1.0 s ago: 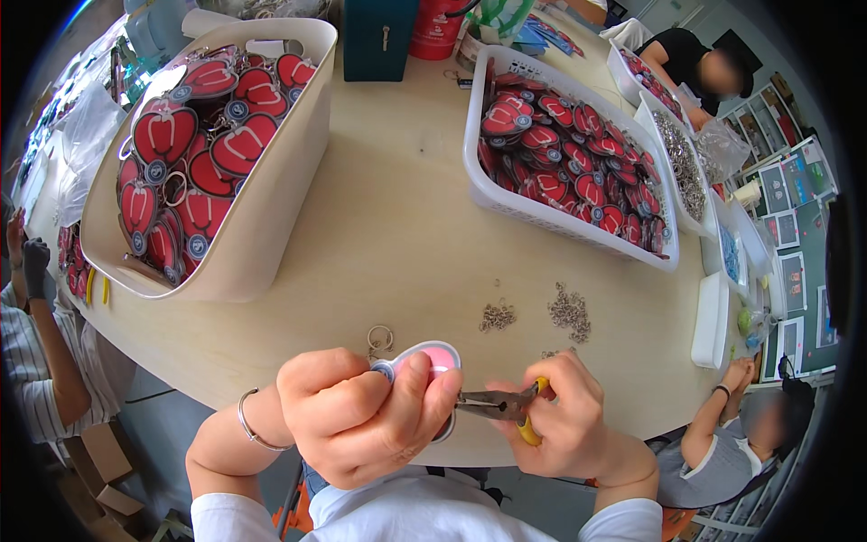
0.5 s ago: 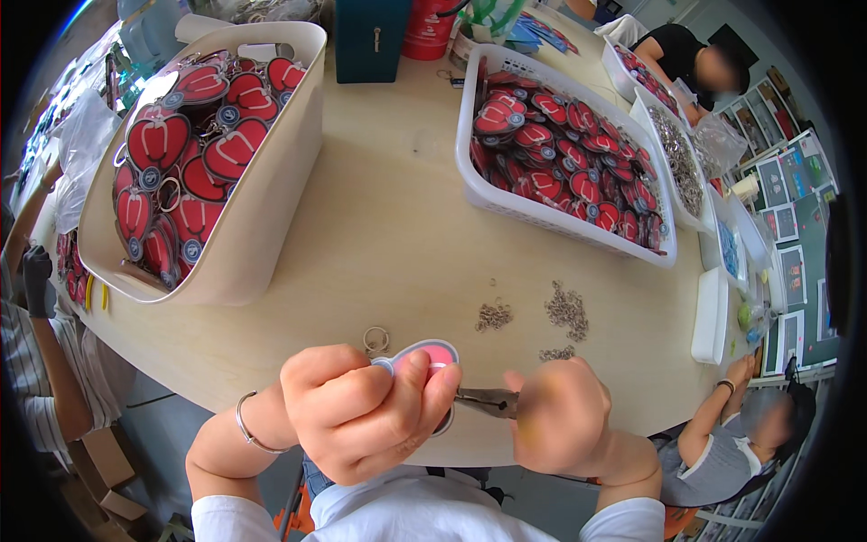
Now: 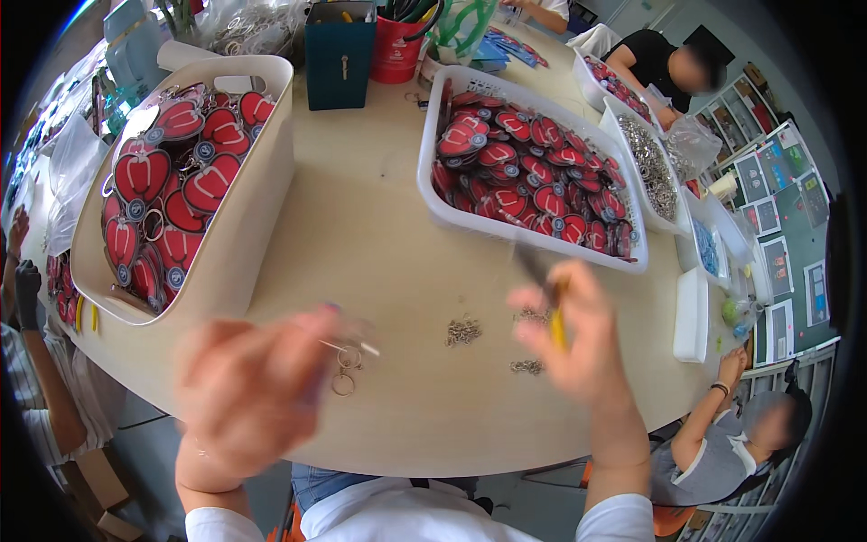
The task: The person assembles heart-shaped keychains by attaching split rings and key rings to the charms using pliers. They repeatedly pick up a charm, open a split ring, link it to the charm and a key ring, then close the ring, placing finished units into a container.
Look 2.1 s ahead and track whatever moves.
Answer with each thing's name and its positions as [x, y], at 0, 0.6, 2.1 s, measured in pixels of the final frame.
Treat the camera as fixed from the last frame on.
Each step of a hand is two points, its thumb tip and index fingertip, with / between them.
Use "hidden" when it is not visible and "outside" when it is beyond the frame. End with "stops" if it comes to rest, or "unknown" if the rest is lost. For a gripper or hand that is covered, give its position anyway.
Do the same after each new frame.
yellow-handled pliers: [549, 295] [521, 161] [532, 126]
left hand: [302, 331]/[310, 321] [196, 157]/[189, 103] [531, 135]/[510, 139]
right hand: [511, 331]/[524, 305] [506, 167]/[516, 165] [528, 139]/[522, 153]

